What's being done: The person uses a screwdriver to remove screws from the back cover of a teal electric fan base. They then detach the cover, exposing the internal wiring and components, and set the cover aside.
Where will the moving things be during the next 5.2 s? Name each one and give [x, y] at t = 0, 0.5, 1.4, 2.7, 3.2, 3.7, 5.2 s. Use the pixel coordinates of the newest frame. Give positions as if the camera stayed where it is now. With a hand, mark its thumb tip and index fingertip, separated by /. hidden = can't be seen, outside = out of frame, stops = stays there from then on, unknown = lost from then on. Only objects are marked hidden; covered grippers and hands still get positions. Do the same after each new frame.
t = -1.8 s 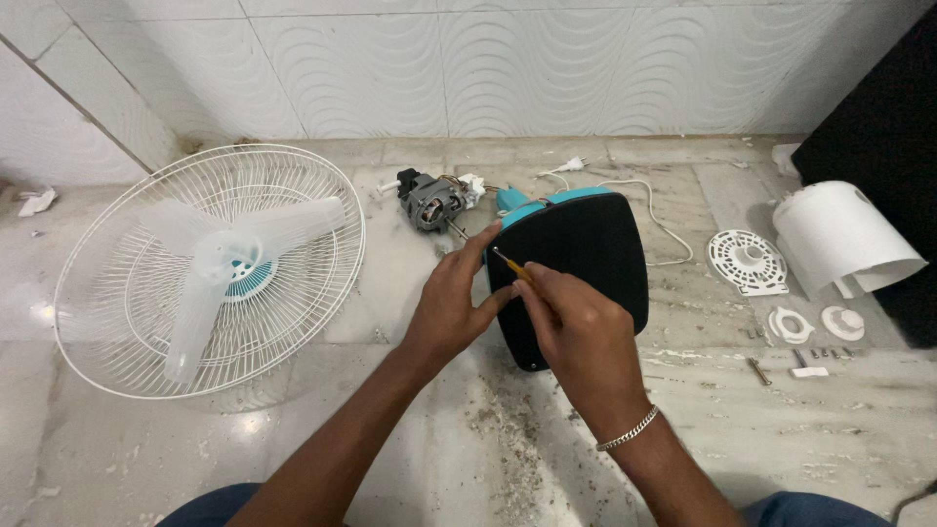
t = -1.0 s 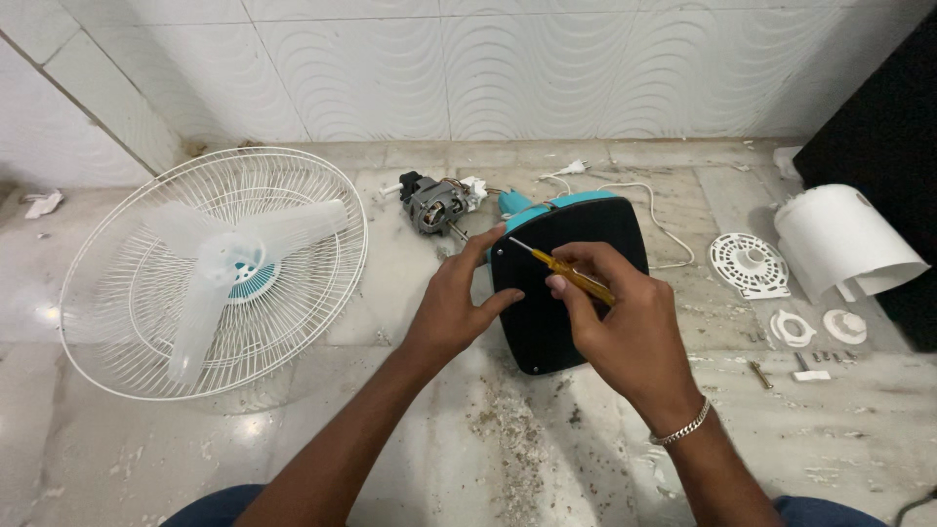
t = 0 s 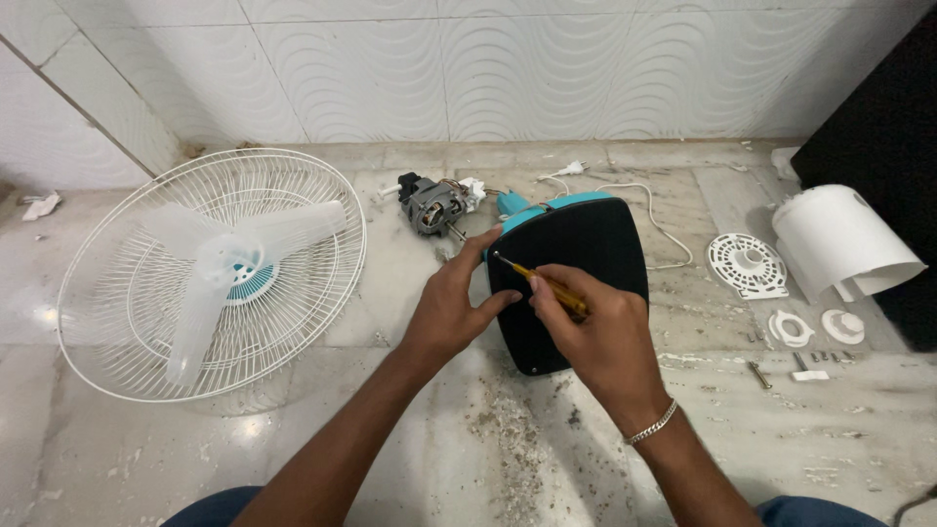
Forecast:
yellow-handled screwdriver: [548, 285] [520, 274] [547, 285] [533, 273] [559, 279] [548, 287] [576, 264]
right hand: [535, 287]/[539, 268] [539, 307]/[526, 275] [537, 283]/[539, 275] [540, 290]/[538, 268] [546, 278]/[545, 265] [536, 287]/[536, 273] [564, 268]/[565, 249]

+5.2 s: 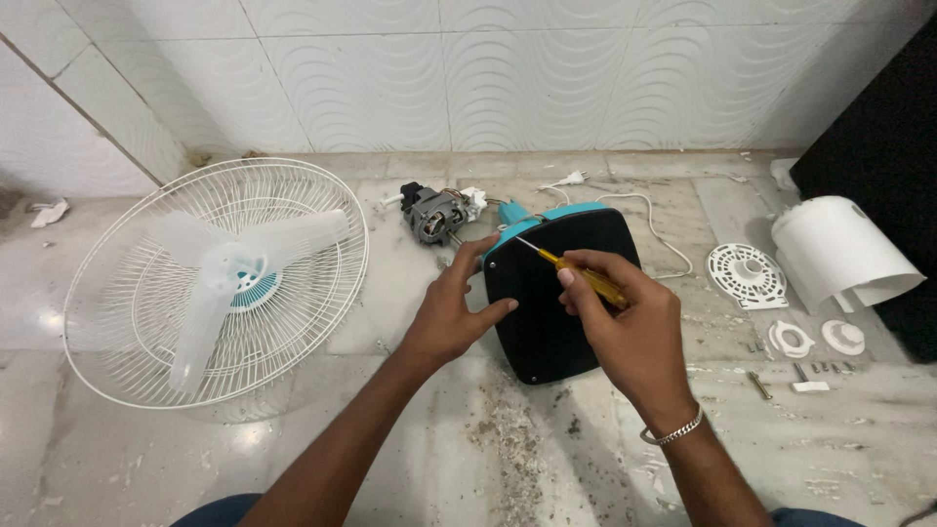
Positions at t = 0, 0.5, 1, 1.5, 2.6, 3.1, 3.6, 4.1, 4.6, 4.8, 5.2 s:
yellow-handled screwdriver: [577, 272] [577, 275] [574, 277] [581, 275] [565, 280] [550, 294] [546, 293] [521, 282] [551, 294] stops
right hand: [565, 276]/[566, 257] [567, 277]/[565, 258] [564, 278]/[560, 260] [567, 272]/[561, 255] [553, 282]/[553, 263] [535, 294]/[539, 276] [535, 299]/[540, 274] [559, 314]/[527, 280] [539, 296]/[544, 278] stops

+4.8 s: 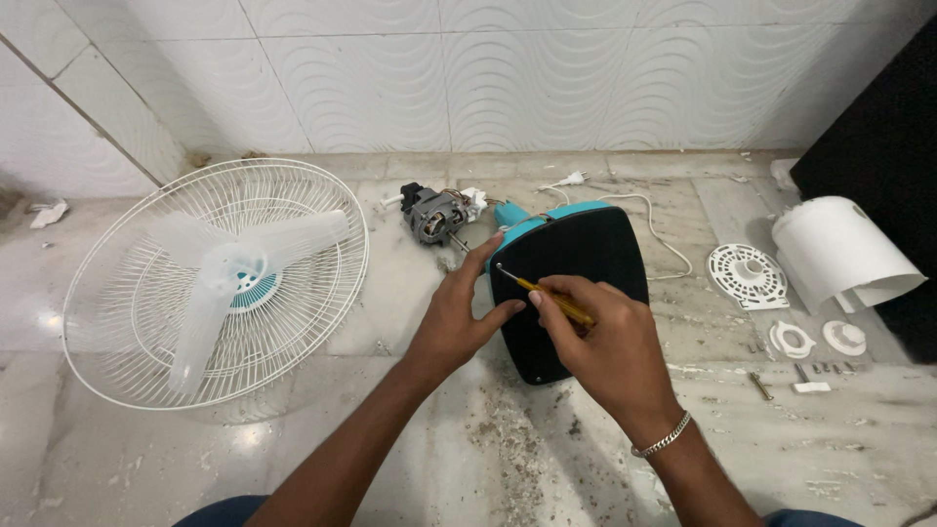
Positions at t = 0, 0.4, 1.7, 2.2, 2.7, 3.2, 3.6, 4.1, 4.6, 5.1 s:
yellow-handled screwdriver: [550, 296] [550, 295] [553, 294] [544, 297] [521, 282] [551, 295] [538, 295] [519, 285] [533, 279] [546, 299]

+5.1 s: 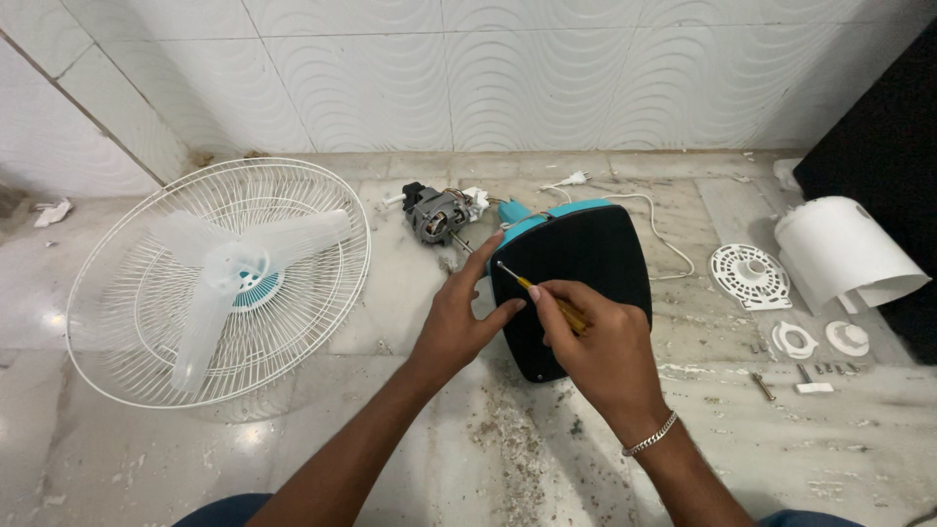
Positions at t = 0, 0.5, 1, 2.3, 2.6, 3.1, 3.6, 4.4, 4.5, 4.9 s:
yellow-handled screwdriver: [548, 299] [544, 298] [521, 281] [596, 282] [599, 282] [590, 281] [570, 293] [534, 300] [535, 299] [515, 285]
left hand: [524, 308]/[498, 230] [522, 307]/[497, 230] [524, 305]/[499, 233] [517, 305]/[484, 236] [515, 306]/[482, 238] [516, 305]/[482, 236] [516, 306]/[485, 231] stops
right hand: [535, 298]/[538, 286] [533, 297]/[537, 284] [536, 305]/[527, 277] [584, 285]/[586, 267] [589, 283]/[591, 267] [579, 292]/[583, 270] [559, 296]/[562, 279] [527, 312]/[534, 284] [528, 311]/[534, 283] [523, 308]/[528, 290]

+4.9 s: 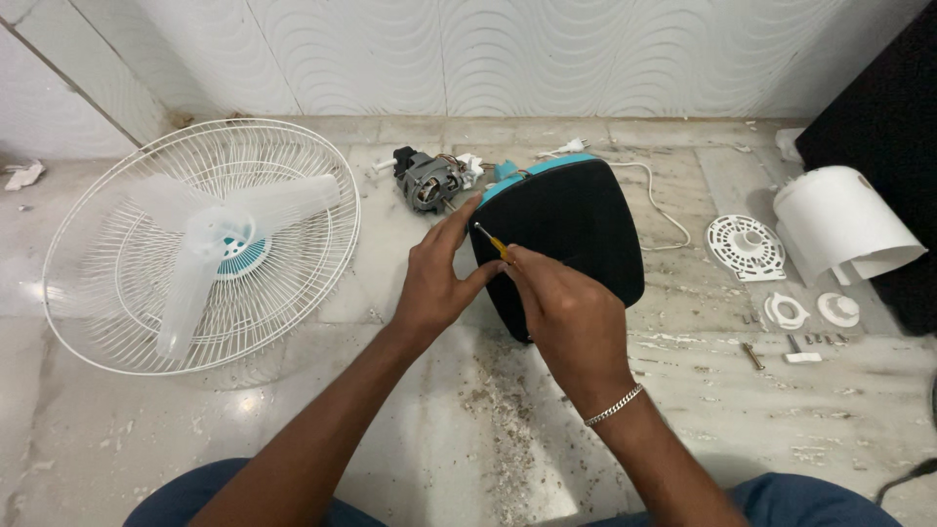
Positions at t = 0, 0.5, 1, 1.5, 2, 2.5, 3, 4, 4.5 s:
yellow-handled screwdriver: [502, 249] [521, 241] [526, 261] [526, 257] [517, 256] [510, 244] [535, 252] stops
right hand: [510, 272]/[516, 253] [528, 265]/[529, 235] [514, 264]/[523, 241] [515, 261]/[522, 244] [507, 260]/[522, 247] [526, 263]/[518, 238] [520, 251]/[523, 237] stops

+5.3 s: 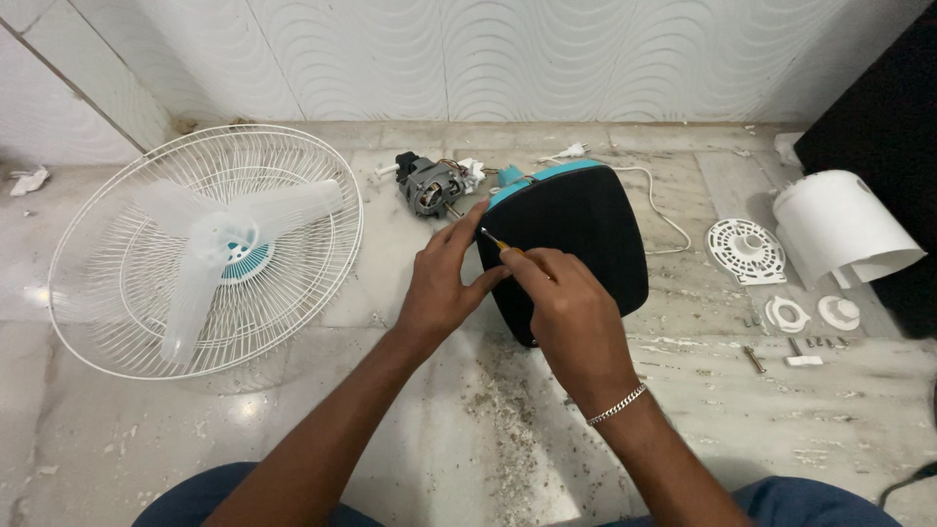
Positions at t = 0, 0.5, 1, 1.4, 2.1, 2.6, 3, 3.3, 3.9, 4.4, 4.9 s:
yellow-handled screwdriver: [505, 249] [543, 249] [529, 260] [533, 259] [509, 250] [531, 241] [676, 256] [706, 266] [685, 300] [696, 316] [696, 316]
right hand: [539, 281]/[512, 252] [534, 260]/[532, 230] [518, 268]/[524, 241] [522, 265]/[527, 243] [544, 278]/[515, 254] [553, 265]/[541, 241] [671, 258]/[675, 237] [713, 271]/[721, 270] [686, 311]/[697, 310] [711, 248]/[721, 251] [581, 233]/[588, 232]

